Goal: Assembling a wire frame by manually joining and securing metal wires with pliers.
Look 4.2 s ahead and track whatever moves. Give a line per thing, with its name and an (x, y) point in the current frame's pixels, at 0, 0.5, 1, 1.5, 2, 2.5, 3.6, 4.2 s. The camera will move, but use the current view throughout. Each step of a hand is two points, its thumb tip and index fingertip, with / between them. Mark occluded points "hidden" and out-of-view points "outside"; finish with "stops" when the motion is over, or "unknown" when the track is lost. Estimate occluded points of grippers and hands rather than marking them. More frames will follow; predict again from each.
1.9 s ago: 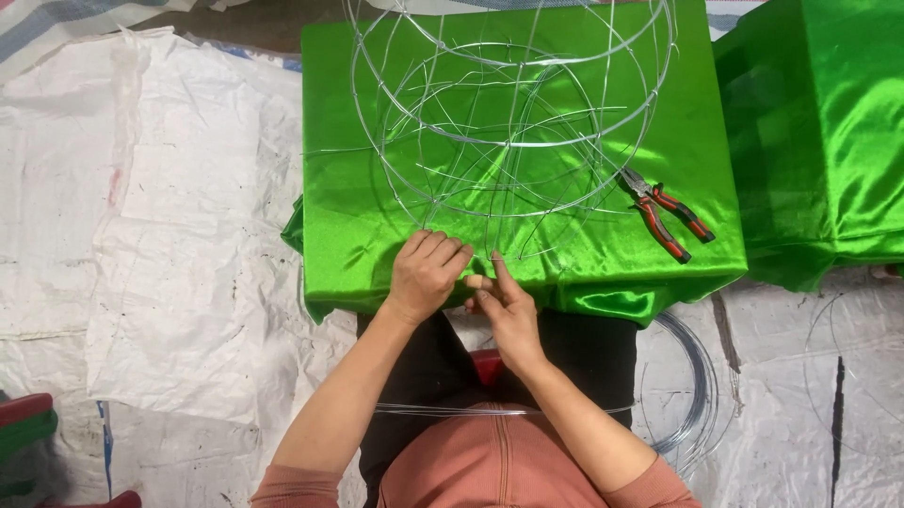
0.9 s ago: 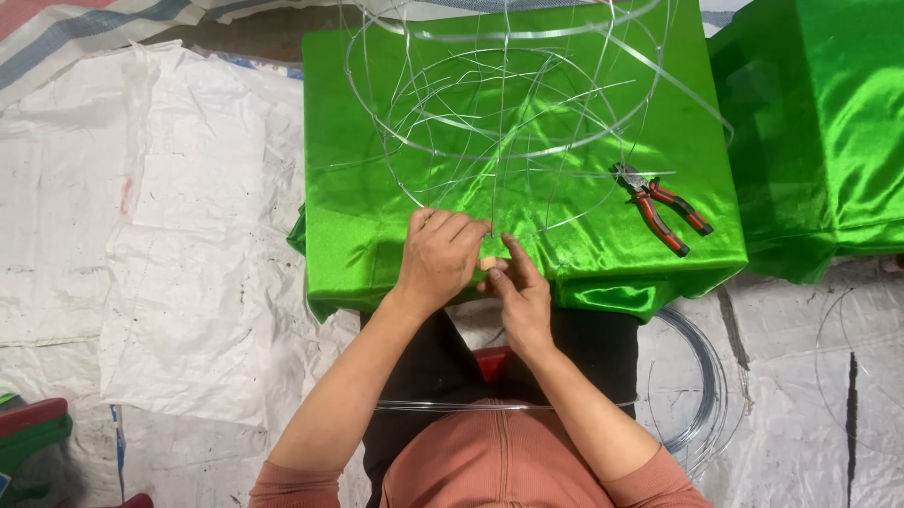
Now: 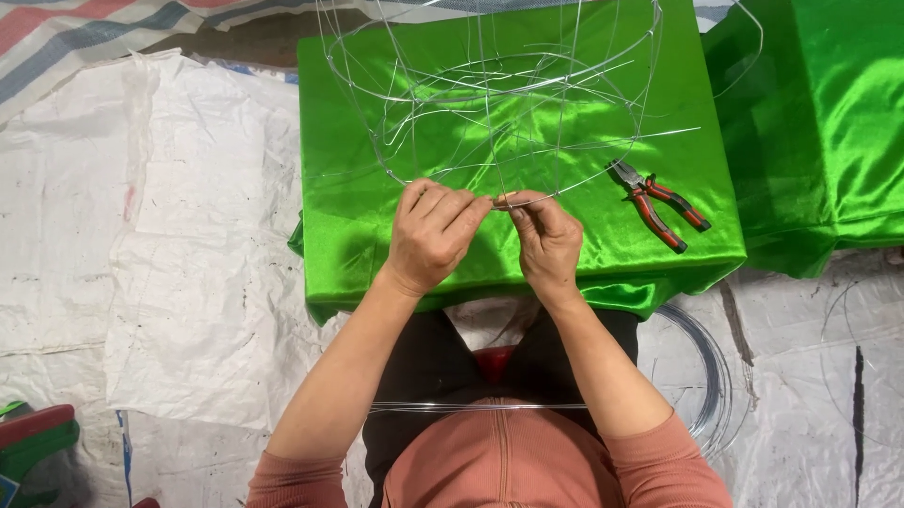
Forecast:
cylindrical silver wire frame: (494, 90) (490, 88) (489, 91) (483, 120) (479, 117) (473, 117) (484, 108) (500, 88)
left hand: (485, 204)/(488, 200) (490, 203)/(487, 202) (478, 223)/(478, 215) (461, 276)/(457, 269) (449, 268)/(455, 277) (445, 269)/(441, 282) (445, 273)/(449, 267) (555, 184)/(570, 164)
right hand: (511, 203)/(503, 200) (497, 206)/(493, 200) (484, 223)/(479, 215) (477, 307)/(469, 290) (462, 275)/(465, 252) (460, 283)/(455, 260) (650, 246)/(641, 231) (635, 144)/(637, 124)

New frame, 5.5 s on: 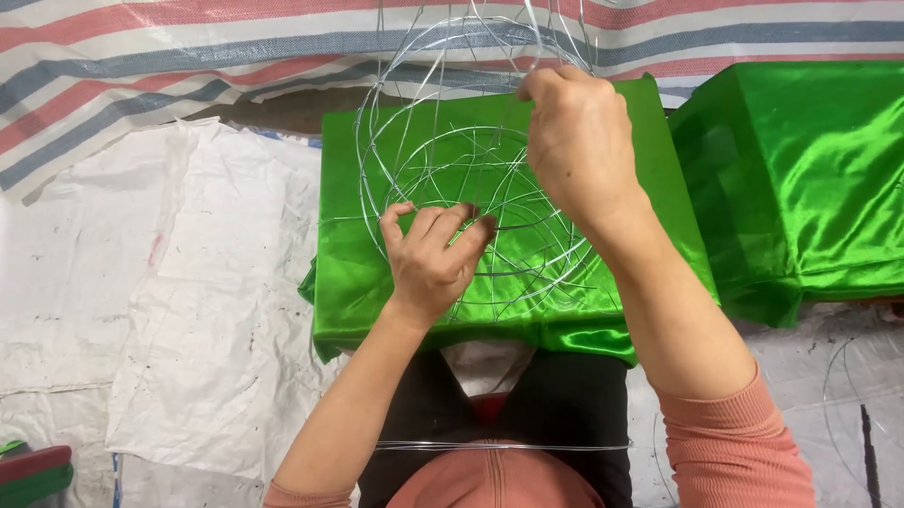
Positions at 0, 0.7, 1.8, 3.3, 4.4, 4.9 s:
cylindrical silver wire frame: (477, 162) (489, 160) (488, 163) (503, 171) stops
left hand: (489, 218)/(489, 227) (487, 213)/(481, 215) (439, 229)/(397, 179) (457, 245)/(477, 252) (492, 256)/(473, 264) (490, 328)/(480, 333)
right hand: (554, 115)/(525, 99) (536, 154)/(522, 164) (494, 182)/(453, 173) (494, 231)/(506, 233) (526, 215)/(528, 170) (515, 228)/(482, 188)

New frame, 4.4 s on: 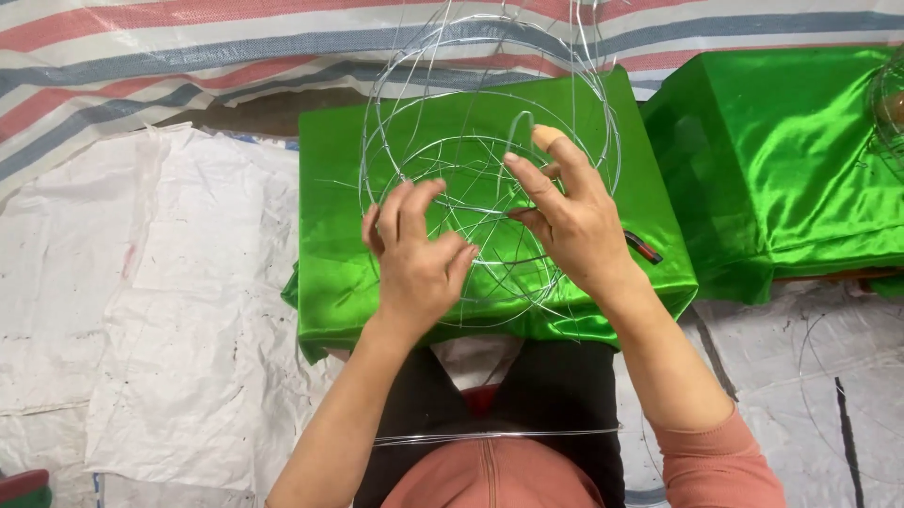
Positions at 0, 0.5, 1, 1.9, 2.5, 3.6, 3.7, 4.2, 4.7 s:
left hand: (475, 244)/(456, 253) (477, 316)/(467, 322) (417, 358)/(401, 375) (509, 278)/(500, 290) (532, 272)/(528, 279) (492, 249)/(502, 227) (494, 251)/(503, 229) (495, 250)/(503, 230) (510, 242)/(508, 221)
right hand: (507, 201)/(507, 156) (497, 215)/(462, 175) (532, 213)/(524, 201) (485, 175)/(461, 190) (465, 199)/(490, 198) (702, 238)/(695, 225) (663, 225)/(656, 214) (663, 220)/(655, 210) (648, 185)/(641, 171)

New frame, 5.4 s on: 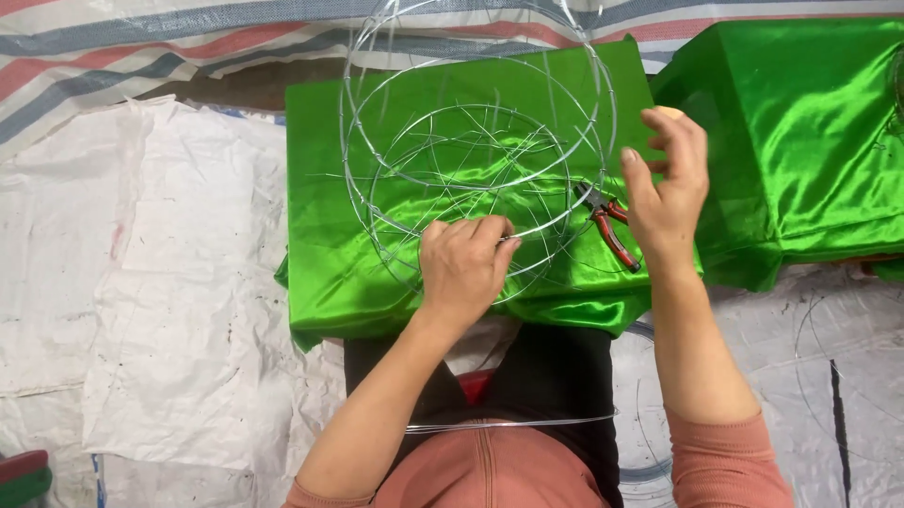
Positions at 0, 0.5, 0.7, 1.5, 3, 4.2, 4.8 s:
cylindrical silver wire frame: (476, 144) (480, 153) (482, 143) (453, 110) (459, 104) (468, 116) (469, 115)
left hand: (522, 242)/(505, 235) (526, 246)/(512, 241) (526, 257)/(508, 255) (482, 199)/(483, 194) (494, 189)/(496, 156) (467, 253)/(462, 249) (468, 262)/(466, 241)
right hand: (627, 155)/(645, 115) (508, 325)/(503, 311) (508, 299)/(494, 295) (489, 256)/(497, 245) (487, 209)/(491, 189) (490, 212)/(499, 199) (488, 210)/(495, 196)

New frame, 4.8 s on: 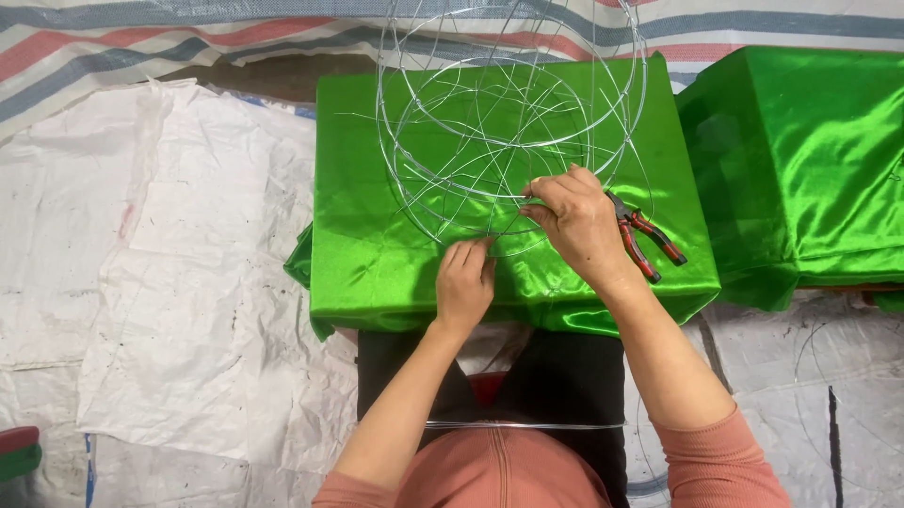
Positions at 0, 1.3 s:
left hand: (493, 261)/(492, 240) (535, 196)/(529, 198)
right hand: (520, 210)/(528, 197) (541, 146)/(542, 129)

